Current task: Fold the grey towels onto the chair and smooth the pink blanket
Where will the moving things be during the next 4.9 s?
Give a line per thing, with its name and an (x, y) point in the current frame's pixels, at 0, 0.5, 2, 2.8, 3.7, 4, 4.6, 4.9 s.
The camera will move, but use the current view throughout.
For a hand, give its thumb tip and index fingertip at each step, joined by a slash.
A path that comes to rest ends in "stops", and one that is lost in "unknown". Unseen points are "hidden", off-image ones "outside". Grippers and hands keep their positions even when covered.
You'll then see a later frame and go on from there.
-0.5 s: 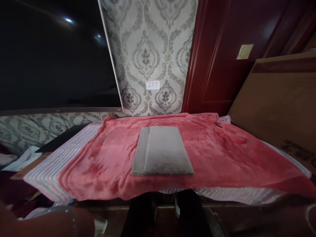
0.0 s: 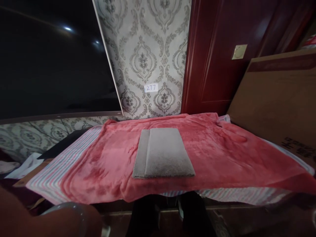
grey towel: (163, 153) (163, 153) (165, 157) (165, 150) (174, 151) (165, 158) stops

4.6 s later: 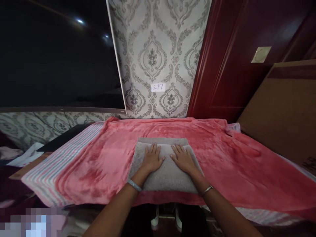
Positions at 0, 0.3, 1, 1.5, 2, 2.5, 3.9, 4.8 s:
grey towel: (166, 164) (165, 164) (164, 165) (165, 165) (166, 164) (165, 161) (164, 169) (161, 170)
left hand: (164, 158)/(160, 147) (158, 154)/(153, 145) (150, 152)/(146, 144) (149, 152)/(143, 144) (141, 148)/(137, 146) (143, 140)/(140, 141) (157, 150)/(153, 141) (147, 154)/(143, 146)
right hand: (171, 156)/(171, 147) (171, 156)/(172, 147) (170, 147)/(170, 140) (175, 146)/(176, 141) (184, 149)/(185, 145) unknown

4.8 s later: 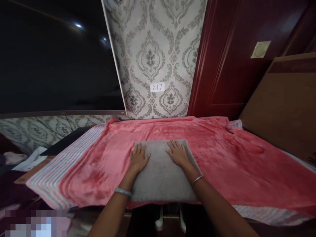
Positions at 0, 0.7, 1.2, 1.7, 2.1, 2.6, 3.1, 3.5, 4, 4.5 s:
grey towel: (162, 170) (164, 170) (165, 169) (165, 169) (165, 169) (165, 166) (172, 167) stops
left hand: (148, 154)/(144, 146) (148, 155)/(146, 147) (148, 154)/(146, 146) (140, 153)/(136, 147) (137, 162)/(136, 164) (140, 151)/(139, 150) (150, 142)/(149, 141) (163, 148)/(161, 139) (165, 152)/(163, 142) (161, 162)/(162, 159)
right hand: (167, 150)/(167, 143) (158, 154)/(158, 146) (183, 153)/(185, 145) (191, 158)/(189, 159) (190, 158)/(189, 159) (193, 157)/(190, 155) (198, 174)/(198, 168) (193, 177)/(193, 169) (195, 180)/(194, 172) (194, 180)/(193, 172)

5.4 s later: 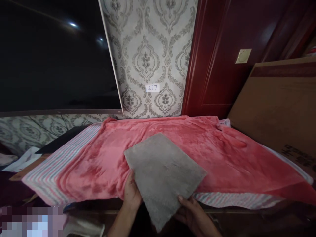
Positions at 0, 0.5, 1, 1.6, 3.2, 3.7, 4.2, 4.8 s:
grey towel: (163, 176) (163, 177) (161, 173) (158, 170) (191, 155) hidden hidden hidden
left hand: (137, 171)/(142, 169) (140, 171)/(144, 168) (138, 165)/(141, 164) (134, 160)/(136, 160) unknown
right hand: (181, 197)/(175, 194) (190, 156)/(189, 153) (171, 149)/(171, 148) (175, 149)/(173, 153) (225, 173)/(221, 159) unknown

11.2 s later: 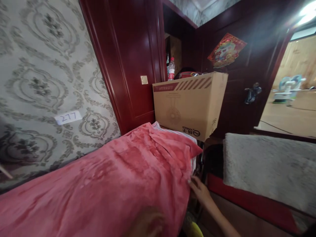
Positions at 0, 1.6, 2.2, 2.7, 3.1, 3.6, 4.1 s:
pink fleece blanket: (101, 194) (113, 182) (112, 188) (112, 182) (118, 178) (119, 171) (120, 169)
left hand: (146, 214)/(152, 208) (103, 193)/(105, 187) (105, 194)/(103, 184) (109, 170)/(108, 164) (119, 168)/(118, 163) stops

